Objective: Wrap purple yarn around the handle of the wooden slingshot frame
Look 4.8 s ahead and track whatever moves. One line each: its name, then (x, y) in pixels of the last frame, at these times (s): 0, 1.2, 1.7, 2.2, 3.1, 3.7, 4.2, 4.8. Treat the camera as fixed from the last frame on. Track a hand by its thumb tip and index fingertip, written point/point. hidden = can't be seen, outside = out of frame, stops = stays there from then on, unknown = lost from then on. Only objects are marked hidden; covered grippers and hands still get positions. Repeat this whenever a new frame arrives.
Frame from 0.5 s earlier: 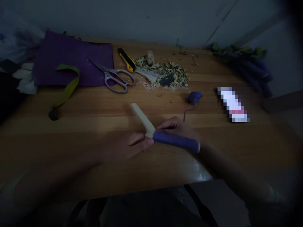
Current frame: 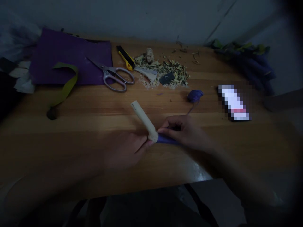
Y-shaped wooden slingshot frame: hidden (147, 123) (157, 143) (154, 135) (148, 124) (144, 120) (147, 125) (156, 137)
ball of purple yarn: (195, 96) (193, 97) (194, 99) (193, 99) (192, 101) stops
right hand: (159, 131)/(161, 135) (155, 134)/(151, 137) (160, 126)/(157, 130) (166, 131)/(165, 133) (158, 138)/(161, 142) (153, 139)/(150, 140) (152, 134)/(152, 136) (159, 130)/(162, 133)

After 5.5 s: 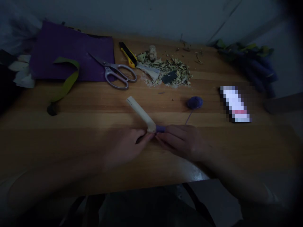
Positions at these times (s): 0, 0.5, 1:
Y-shaped wooden slingshot frame: (152, 127) (146, 119) (144, 118)
left hand: (154, 134)/(144, 145) (150, 126)/(142, 141) (147, 123)/(142, 140)
right hand: (161, 138)/(162, 140) (156, 138)/(156, 140) (155, 135)/(150, 136)

